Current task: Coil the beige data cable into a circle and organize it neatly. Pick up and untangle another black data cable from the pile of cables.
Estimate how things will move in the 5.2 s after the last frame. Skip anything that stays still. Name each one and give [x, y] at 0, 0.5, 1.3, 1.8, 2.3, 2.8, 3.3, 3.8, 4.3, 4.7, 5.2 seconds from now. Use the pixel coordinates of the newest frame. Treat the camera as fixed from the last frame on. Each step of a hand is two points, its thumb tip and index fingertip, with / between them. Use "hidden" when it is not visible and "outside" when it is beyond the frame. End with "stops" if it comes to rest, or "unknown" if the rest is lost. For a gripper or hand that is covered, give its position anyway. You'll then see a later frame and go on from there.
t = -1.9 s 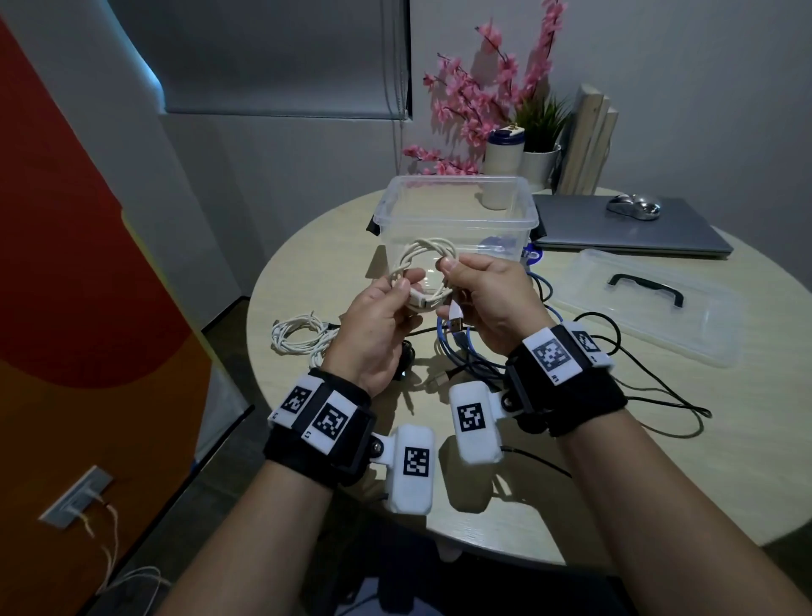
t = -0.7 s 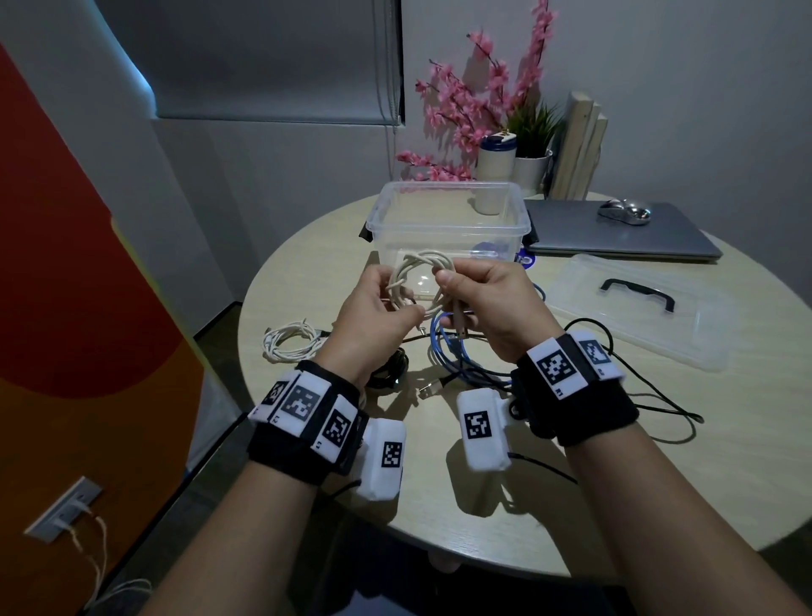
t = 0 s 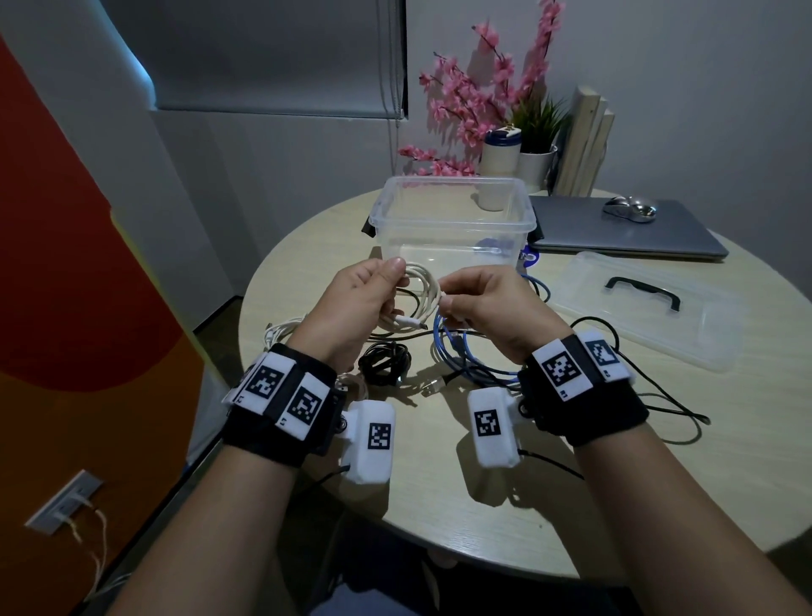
beige data cable: [411, 296] [408, 296] [419, 293] [416, 293] [410, 294] [409, 294] [404, 298] [400, 336] [405, 428] [422, 432] [422, 432]
thick black data cable: [644, 378] [644, 378] [644, 378] [644, 378] [644, 378] [644, 378] [644, 378] [644, 378] [463, 382] [507, 369] [543, 343]
blue cable: [466, 354] [466, 354] [466, 354] [466, 354] [466, 354] [466, 354] [466, 354] [466, 354] [466, 354] [489, 353] [510, 313]
left hand: [400, 259]/[410, 283] [397, 261]/[403, 284] [409, 254]/[416, 283] [392, 260]/[410, 285] [389, 259]/[405, 285] [392, 251]/[406, 272] [376, 256]/[399, 272] [389, 322]/[386, 314] [388, 404]/[392, 403] [409, 358]/[404, 348] [477, 322]/[463, 248]
right hand: [439, 304]/[429, 295] [436, 304]/[432, 294] [428, 293]/[424, 279] [427, 297]/[408, 271] [420, 295]/[400, 271] [404, 309]/[397, 263] [398, 311]/[391, 254] [402, 322]/[414, 309] [471, 372]/[472, 355] [486, 319]/[479, 325] [496, 291]/[493, 260]

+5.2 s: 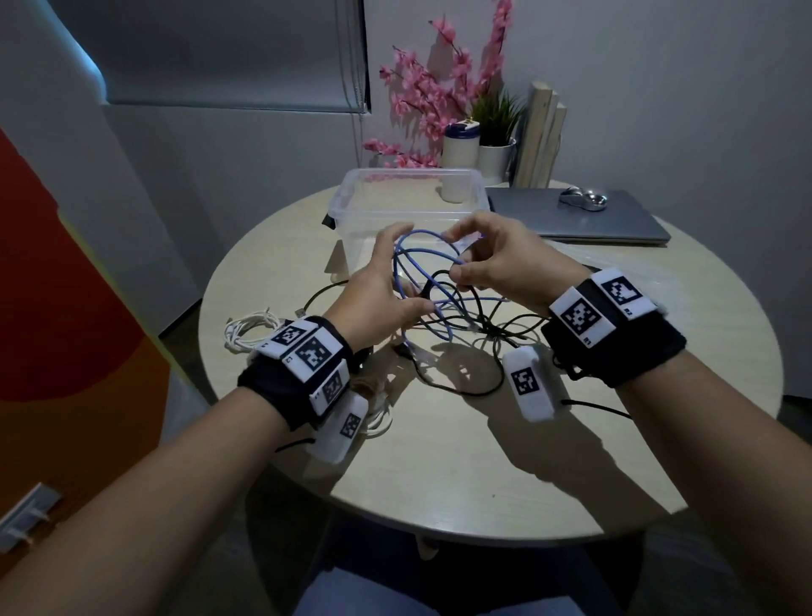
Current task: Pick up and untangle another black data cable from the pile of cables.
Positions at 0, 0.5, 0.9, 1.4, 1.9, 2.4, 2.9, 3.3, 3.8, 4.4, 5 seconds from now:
thick black data cable: [482, 318] [497, 320] [504, 329] [502, 308] [507, 277] [498, 237] [517, 202] [528, 253] [503, 235] [524, 247] [524, 217]
blue cable: [430, 282] [446, 282] [439, 284] [431, 288] [468, 287] stops
left hand: [432, 306]/[416, 235] [416, 271]/[427, 256] [406, 271]/[410, 279] [378, 284]/[392, 278] [447, 266]/[450, 249] [490, 294]/[491, 302] [451, 211]/[462, 215] [490, 280]/[496, 280] [466, 252]/[469, 257] [495, 271]/[499, 278] [491, 251]/[499, 240]
right hand: [448, 275]/[444, 245] [469, 258]/[473, 256] [453, 301]/[477, 304] [506, 249]/[505, 256] [520, 182]/[510, 190] [548, 146]/[548, 131] [577, 175]/[561, 193] [554, 202]/[539, 191] [506, 218]/[515, 258] [541, 198]/[518, 207] [535, 177]/[533, 219]

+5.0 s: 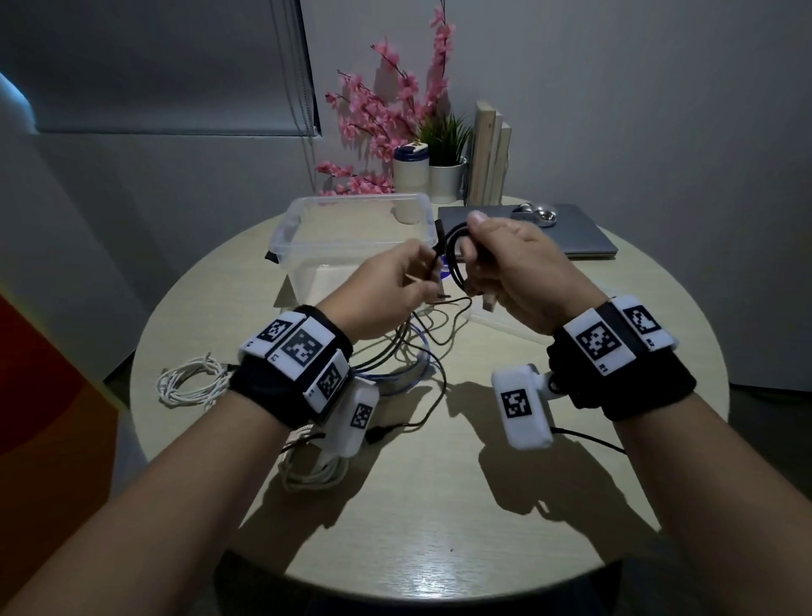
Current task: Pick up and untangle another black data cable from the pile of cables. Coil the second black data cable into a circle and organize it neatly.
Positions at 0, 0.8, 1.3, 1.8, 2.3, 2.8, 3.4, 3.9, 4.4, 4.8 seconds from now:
thick black data cable: [457, 257] [454, 260] [480, 233] [473, 245] [453, 257] [489, 238] [440, 275] [485, 228] [454, 249] [433, 276]
left hand: [435, 284]/[442, 273] [434, 254]/[451, 241] [435, 304]/[446, 294] [426, 316]/[431, 324] [404, 246]/[408, 248] [412, 344]/[412, 349] [400, 246]/[404, 242] [414, 342]/[428, 344] [413, 258]/[418, 263] [429, 255]/[451, 251]
right hand: [469, 212]/[468, 256] [465, 246]/[459, 276] [499, 186]/[474, 215] [459, 249]/[448, 257] [460, 215]/[460, 257] [489, 194]/[466, 205] [435, 237]/[449, 275] [509, 182]/[482, 193] [454, 244]/[451, 266] [437, 232]/[432, 259]

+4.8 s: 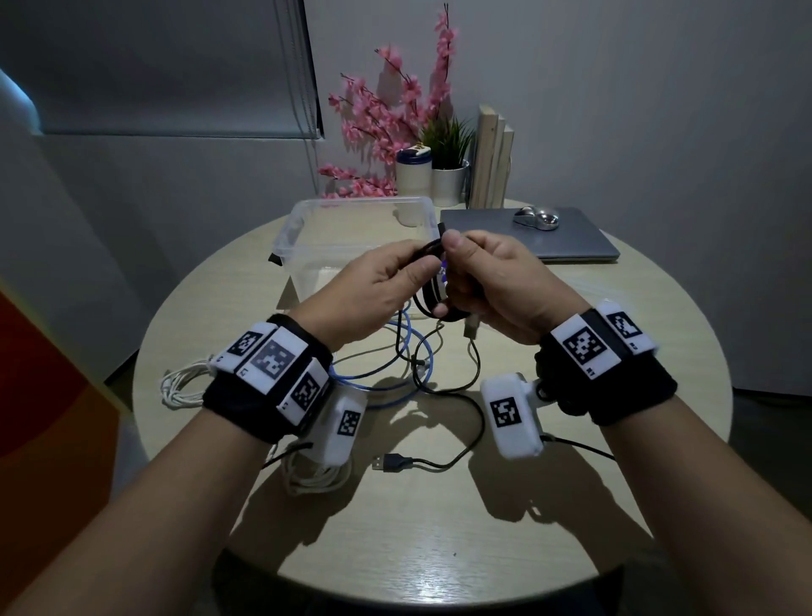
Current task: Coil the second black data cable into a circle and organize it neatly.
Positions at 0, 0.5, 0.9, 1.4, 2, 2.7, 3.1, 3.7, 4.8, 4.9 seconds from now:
thick black data cable: [438, 279] [447, 258] [470, 233] [447, 268] [434, 277] [457, 235] [470, 236] [451, 256] [449, 267] [436, 286]
left hand: [433, 259]/[456, 255] [419, 239]/[428, 261] [403, 297]/[410, 306] [358, 228]/[366, 232] [409, 247]/[434, 274] [445, 358]/[423, 342] [380, 259]/[374, 270] [376, 242]/[385, 247] [436, 267]/[449, 266] [421, 237]/[449, 269]
right hand: [442, 236]/[437, 263] [461, 224]/[454, 247] [499, 192]/[485, 215] [465, 234]/[457, 251] [443, 245]/[423, 258] [480, 202]/[465, 209] [490, 199]/[474, 213] [465, 218]/[448, 231] [459, 230]/[440, 240] [443, 245]/[424, 258]

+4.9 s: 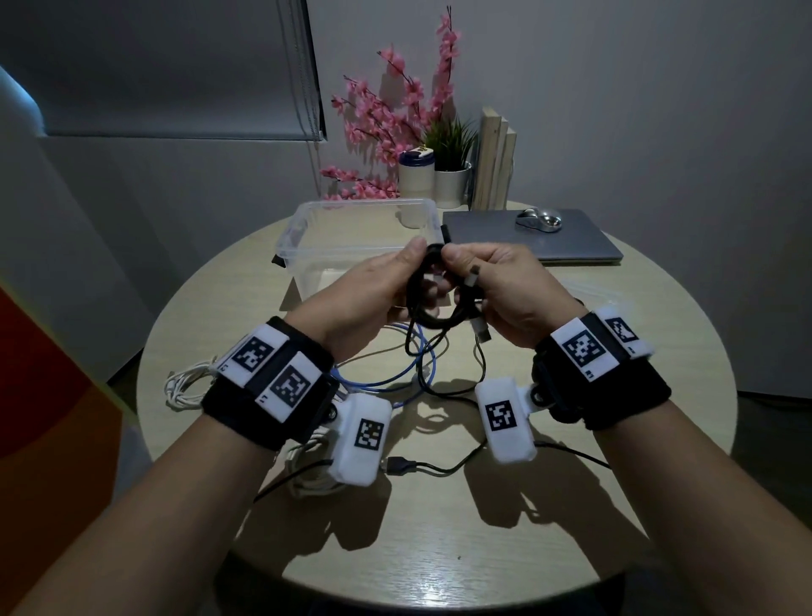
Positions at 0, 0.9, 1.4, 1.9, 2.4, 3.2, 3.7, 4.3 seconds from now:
thick black data cable: [440, 288] [400, 296] [373, 297] [415, 324] [403, 297] [407, 287] [406, 297] [398, 303]
left hand: [425, 240]/[453, 271] [387, 241]/[409, 270] [352, 260]/[363, 279] [411, 274]/[416, 309] [384, 253]/[402, 285] [399, 270]/[403, 267] [388, 282]/[382, 277] [397, 291]/[388, 288]
right hand: [447, 248]/[428, 261] [397, 309]/[393, 291] [432, 235]/[436, 232] [434, 268]/[442, 266] [417, 285]/[403, 257] [429, 257]/[435, 245] [426, 267]/[410, 254] [407, 288]/[393, 273]

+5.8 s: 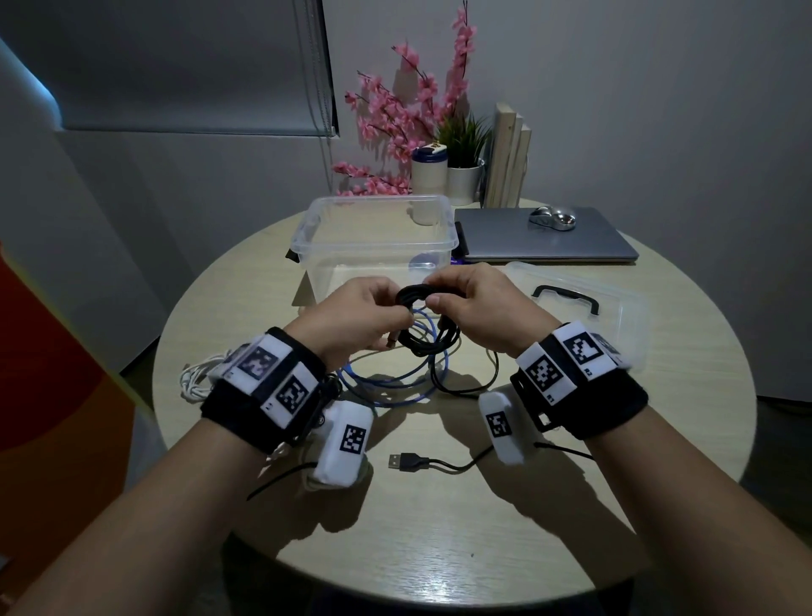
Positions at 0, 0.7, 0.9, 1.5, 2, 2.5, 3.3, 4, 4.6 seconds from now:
thick black data cable: [425, 319] [430, 304] [431, 306] [430, 326] [422, 330] [419, 316] [419, 307] stops
left hand: [411, 318]/[409, 308] [422, 294]/[414, 296] [415, 297]/[410, 303] [409, 303]/[400, 304] [402, 294]/[391, 298] [387, 286]/[388, 278] [394, 306]/[391, 313] [388, 307]/[393, 318] [403, 298]/[388, 300]
right hand: [427, 295]/[414, 298] [433, 282]/[421, 283] [433, 286]/[420, 286] [434, 308]/[413, 309] [427, 315]/[416, 322] [424, 299]/[412, 306] [424, 284]/[412, 290] [422, 282]/[416, 290] [422, 285]/[405, 287]

